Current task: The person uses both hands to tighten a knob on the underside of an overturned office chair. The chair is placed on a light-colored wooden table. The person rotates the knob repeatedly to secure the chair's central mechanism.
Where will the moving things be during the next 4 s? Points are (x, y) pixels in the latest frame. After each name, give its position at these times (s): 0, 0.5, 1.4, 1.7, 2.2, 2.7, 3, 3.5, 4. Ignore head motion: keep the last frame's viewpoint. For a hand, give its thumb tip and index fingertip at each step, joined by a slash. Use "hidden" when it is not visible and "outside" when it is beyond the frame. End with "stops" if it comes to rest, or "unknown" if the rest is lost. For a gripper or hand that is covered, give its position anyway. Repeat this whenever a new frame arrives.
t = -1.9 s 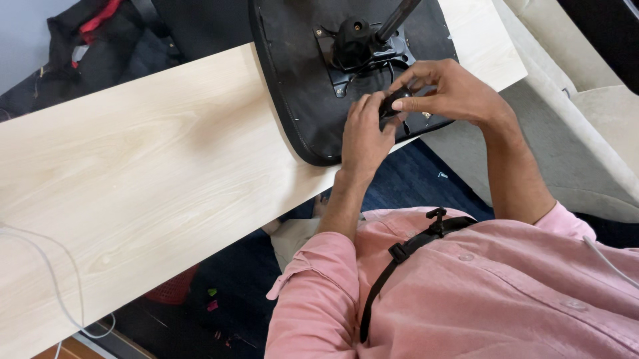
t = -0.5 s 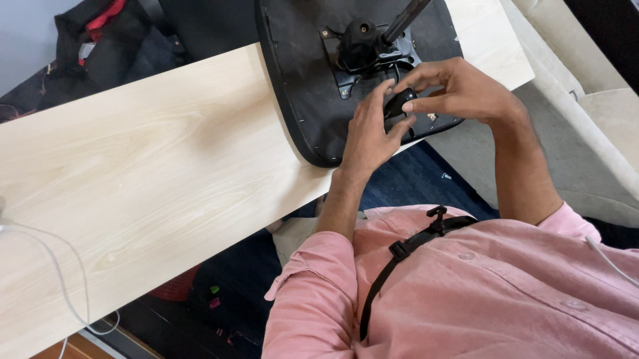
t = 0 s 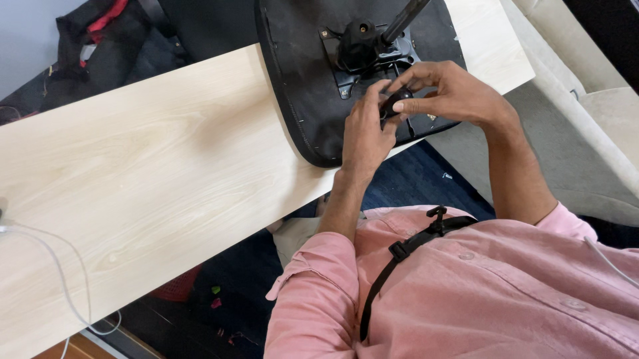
black-handled screwdriver: (395, 102) (393, 99) (412, 94) (419, 84) (423, 75) (422, 76) (419, 81) (427, 70) (435, 59)
left hand: (402, 116)/(386, 78) (398, 116)/(384, 78) (413, 107)/(400, 72) (420, 96)/(405, 71) (425, 88)/(409, 67) (424, 89)/(407, 66) (425, 90)/(405, 66) (429, 64)/(407, 56) (437, 61)/(415, 58)
right hand: (399, 108)/(392, 89) (399, 113)/(387, 88) (412, 109)/(404, 86) (423, 99)/(412, 76) (428, 91)/(421, 67) (425, 92)/(419, 66) (425, 95)/(416, 70) (437, 53)/(435, 37) (450, 71)/(433, 51)

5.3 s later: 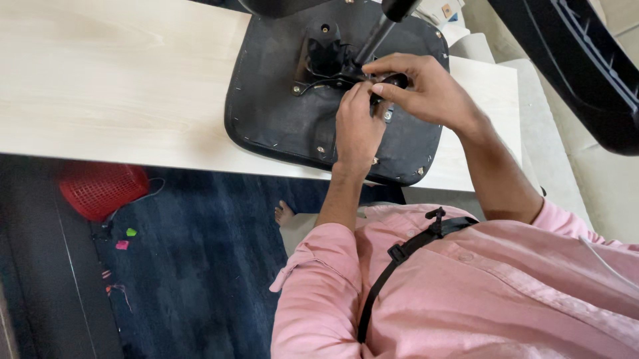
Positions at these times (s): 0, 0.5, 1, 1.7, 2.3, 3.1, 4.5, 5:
black-handled screwdriver: (387, 88) (376, 89) (373, 84) (361, 89) (367, 91) (363, 97) (358, 94) (363, 101)
left hand: (390, 101)/(378, 86) (375, 102)/(363, 85) (376, 97)/(364, 76) (366, 101)/(356, 77) (369, 105)/(362, 81) (367, 109)/(357, 91) (364, 107)/(351, 89) (370, 116)/(353, 95)
right hand: (375, 88)/(365, 66) (369, 96)/(362, 73) (373, 92)/(366, 74) (362, 94)/(354, 76) (366, 100)/(360, 79) (361, 111)/(353, 88) (365, 103)/(351, 83) (363, 116)/(353, 87)

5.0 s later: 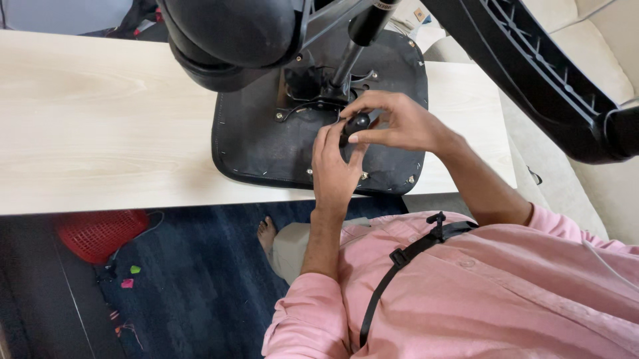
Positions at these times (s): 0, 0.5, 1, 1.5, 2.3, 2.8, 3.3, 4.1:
black-handled screwdriver: (354, 128) (357, 125) (387, 92) (392, 94) (394, 93) (396, 93) (406, 89) (408, 94)
left hand: (363, 141)/(345, 122) (358, 138)/(345, 119) (389, 108)/(379, 84) (387, 122)/(376, 97) (385, 141)/(366, 107) (386, 141)/(369, 110) (390, 138)/(379, 105) (393, 146)/(378, 110)
right hand: (355, 142)/(344, 117) (357, 144)/(346, 117) (386, 105)/(383, 78) (380, 105)/(380, 86) (384, 102)/(387, 85) (385, 101)/(388, 84) (393, 99)/(398, 83) (397, 101)/(402, 84)

